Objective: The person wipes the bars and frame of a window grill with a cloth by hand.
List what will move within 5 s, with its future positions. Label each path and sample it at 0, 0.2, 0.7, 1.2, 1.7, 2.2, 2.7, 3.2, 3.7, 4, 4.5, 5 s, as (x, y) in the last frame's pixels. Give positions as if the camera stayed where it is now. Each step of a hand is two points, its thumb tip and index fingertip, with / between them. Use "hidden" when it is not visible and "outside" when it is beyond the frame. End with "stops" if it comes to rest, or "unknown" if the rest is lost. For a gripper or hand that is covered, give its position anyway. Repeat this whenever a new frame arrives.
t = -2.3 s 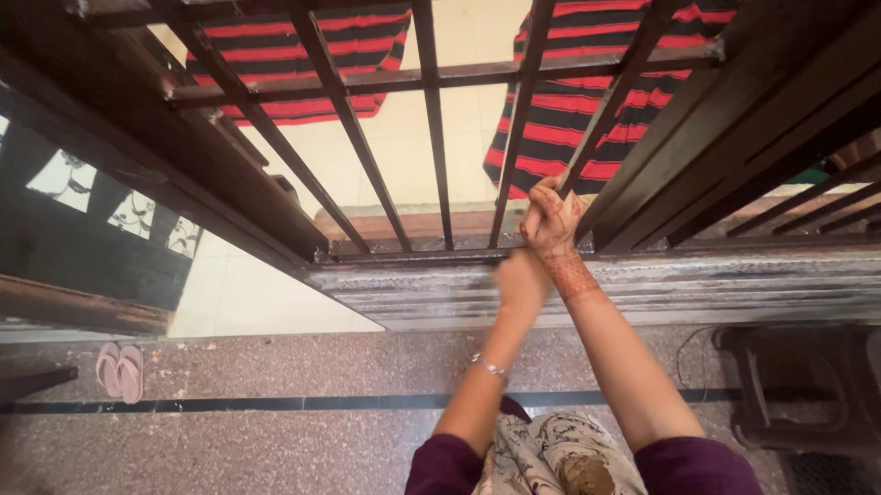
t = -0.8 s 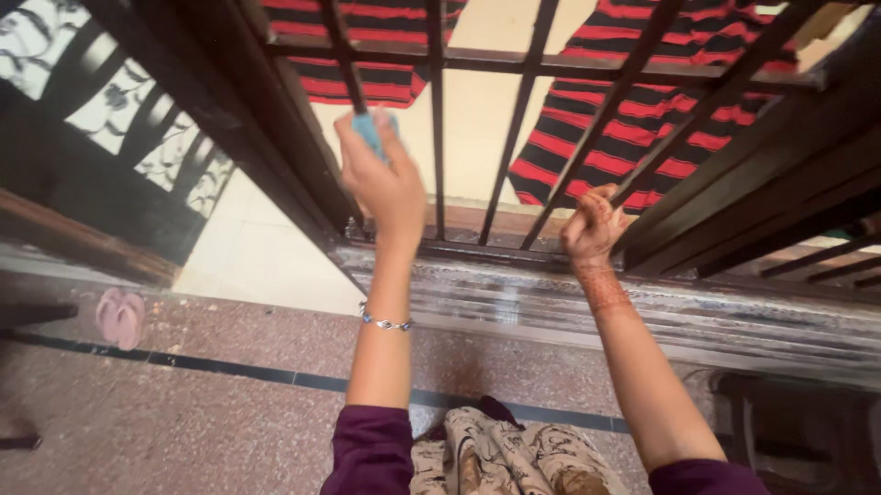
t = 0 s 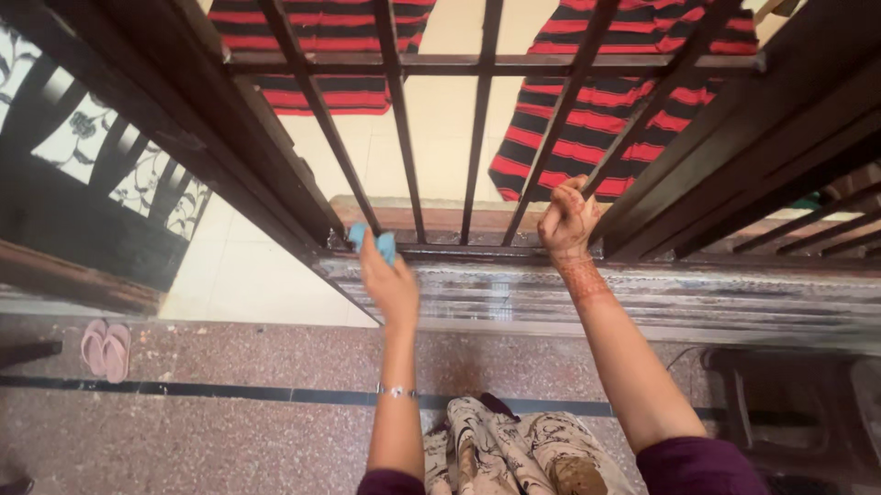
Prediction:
light blue cloth: (374, 242) (382, 252) (421, 179) (434, 240) (454, 180) (476, 230) (471, 249) (537, 199) (509, 248) (621, 158) (640, 107) (568, 238)
left hand: (390, 251)/(365, 228) (382, 242)/(345, 235) (422, 157)/(423, 165) (454, 242)/(410, 226) (466, 195)/(442, 171) (479, 209)/(479, 211) (475, 257)/(457, 226) (540, 185)/(528, 180) (506, 253)/(496, 225) (626, 185)/(598, 132) (650, 113)/(632, 87) (569, 236)/(553, 213)
right hand: (560, 195)/(553, 190) (557, 198)/(551, 192) (559, 194)/(549, 193) (560, 196)/(551, 197) (558, 194)/(550, 191) (561, 198)/(552, 197) (560, 196)/(549, 194) (548, 202)/(549, 195) (558, 197)/(552, 185) (544, 200)/(559, 184) (653, 198)/(694, 186) (673, 175)/(680, 166)

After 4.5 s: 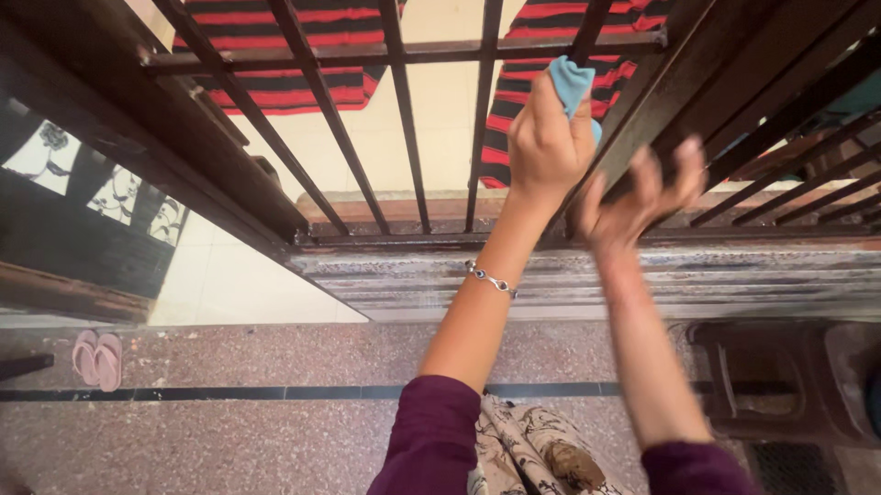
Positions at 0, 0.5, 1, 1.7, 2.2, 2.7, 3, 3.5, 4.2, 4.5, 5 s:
light blue cloth: (573, 88) (528, 221) (645, 115) (587, 180) (560, 226) (422, 250) (352, 240) (396, 231) (508, 241) (434, 241) (360, 223)
left hand: (583, 93)/(563, 68) (529, 220)/(513, 198) (648, 113)/(634, 64) (591, 181)/(584, 152) (545, 233)/(551, 197) (413, 266)/(406, 253) (347, 248)/(342, 236) (394, 245)/(399, 252) (520, 258)/(528, 231) (444, 248)/(441, 252) (382, 233)/(351, 210)
right hand: (601, 177)/(637, 164) (621, 154)/(626, 145) (632, 144)/(688, 142) (617, 158)/(654, 133) (619, 168)/(626, 147) (614, 166)/(611, 155) (616, 164)/(615, 156) stops

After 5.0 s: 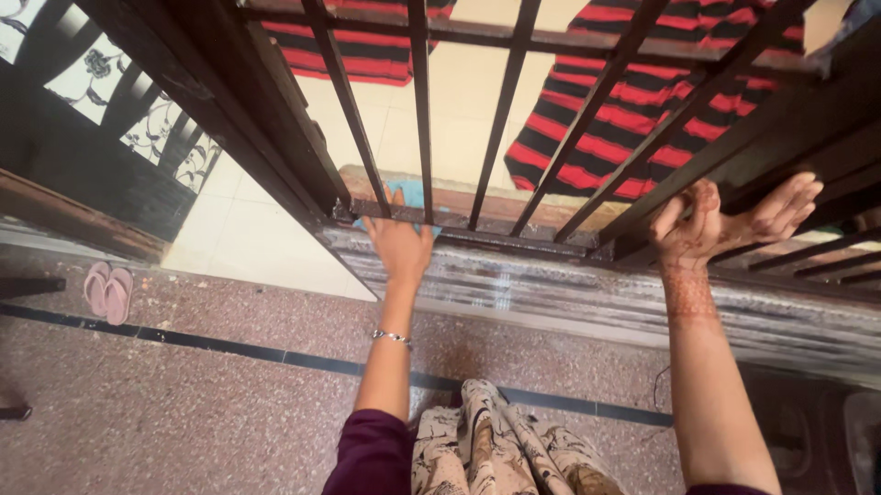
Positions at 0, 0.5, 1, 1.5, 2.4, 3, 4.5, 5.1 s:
light blue cloth: (403, 206) (445, 210) (488, 229) (538, 242) (566, 241) (719, 333) outside outside
left hand: (425, 220)/(396, 191) (459, 226)/(442, 202) (502, 238)/(488, 222) (545, 249)/(546, 227) (577, 252)/(582, 227) (686, 300)/(694, 307) outside outside
right hand: (691, 192)/(697, 181) (683, 208)/(713, 183) (693, 189)/(706, 171) (680, 194)/(696, 177) (675, 194)/(679, 189) (746, 337)/(749, 309) outside outside

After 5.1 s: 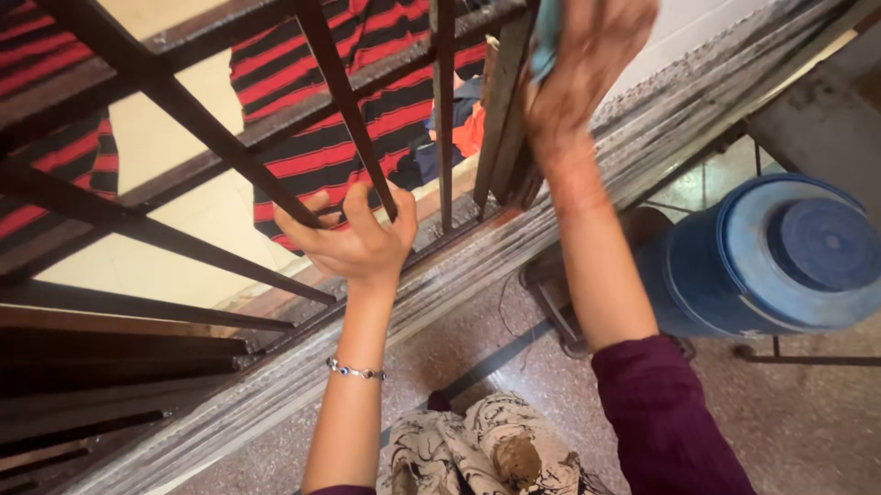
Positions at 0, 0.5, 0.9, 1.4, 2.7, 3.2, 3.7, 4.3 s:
light blue cloth: (548, 39) (512, 189) (505, 197) (468, 189) (423, 246) (426, 256) (371, 278) (395, 255)
left hand: (379, 181)/(359, 181) (388, 181)/(358, 185) (388, 180)/(358, 181) (379, 183)/(361, 186) (383, 181)/(358, 186) (377, 222)/(348, 200) (322, 247)/(328, 214) (310, 247)/(330, 223)
right hand: (524, 42)/outside (493, 212)/(491, 186) (513, 227)/(509, 197) (492, 217)/(470, 192) (428, 257)/(412, 219) (441, 289)/(422, 261) (391, 283)/(374, 255) (395, 295)/(375, 256)

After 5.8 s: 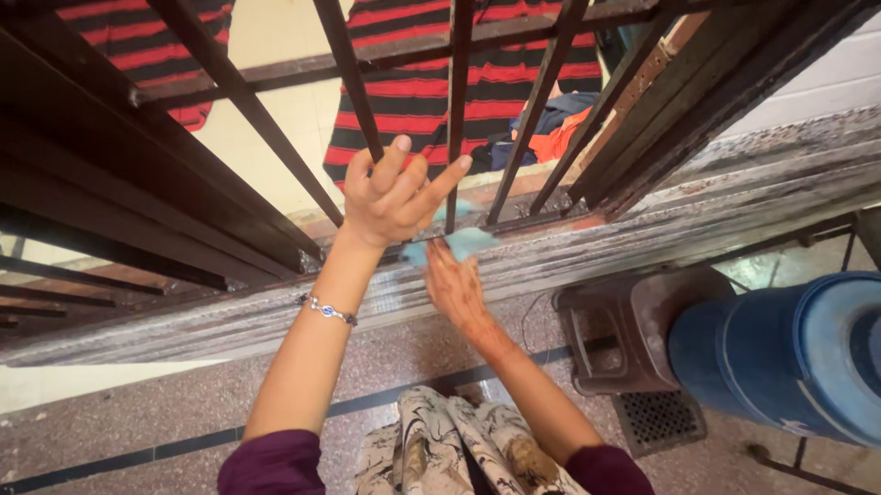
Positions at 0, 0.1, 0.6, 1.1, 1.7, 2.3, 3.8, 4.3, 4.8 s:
light blue cloth: (454, 238) (451, 237) (554, 224) (466, 236) (544, 236) (530, 208) (507, 218) (479, 225) (496, 185)
left hand: (421, 169)/(467, 153) (418, 172)/(462, 157) (416, 169)/(463, 156) (414, 170)/(463, 157) (332, 195)/(350, 156) (330, 190)/(329, 173) (327, 200)/(332, 182) (315, 198)/(331, 178) (323, 197)/(334, 171)
right hand: (431, 265)/(430, 242) (423, 264)/(433, 240) (508, 244)/(533, 218) (421, 260)/(441, 248) (509, 258)/(509, 231) (503, 232)/(503, 234) (473, 237)/(487, 230) (446, 251)/(456, 243) (526, 171)/(532, 156)

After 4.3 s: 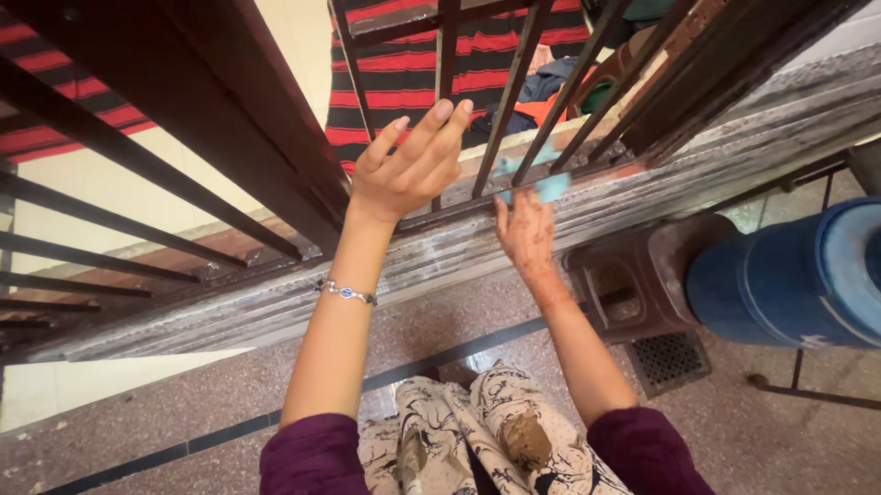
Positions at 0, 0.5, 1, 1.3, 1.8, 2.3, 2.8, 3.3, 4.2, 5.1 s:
light blue cloth: (537, 177) (606, 119) (559, 98) (588, 49) (587, 35) (519, 162) (567, 64) (480, 179) (436, 193) (396, 208)
left hand: (445, 141)/(456, 121) (452, 139)/(461, 113) (454, 140)/(464, 108) (453, 141)/(463, 111) (452, 143)/(461, 110) (455, 148)/(456, 112) (447, 141)/(458, 109) (452, 143)/(457, 127) (359, 148)/(374, 108) (334, 145)/(337, 144)
right hand: (505, 205)/(514, 197) (644, 101)/(642, 89) (544, 121)/(566, 96) (591, 87)/(642, 29) (576, 64)/(637, 18) (518, 157)/(524, 148) (538, 81)/(599, 49) (481, 181)/(486, 167) (430, 192)/(428, 180) (393, 219)/(388, 202)

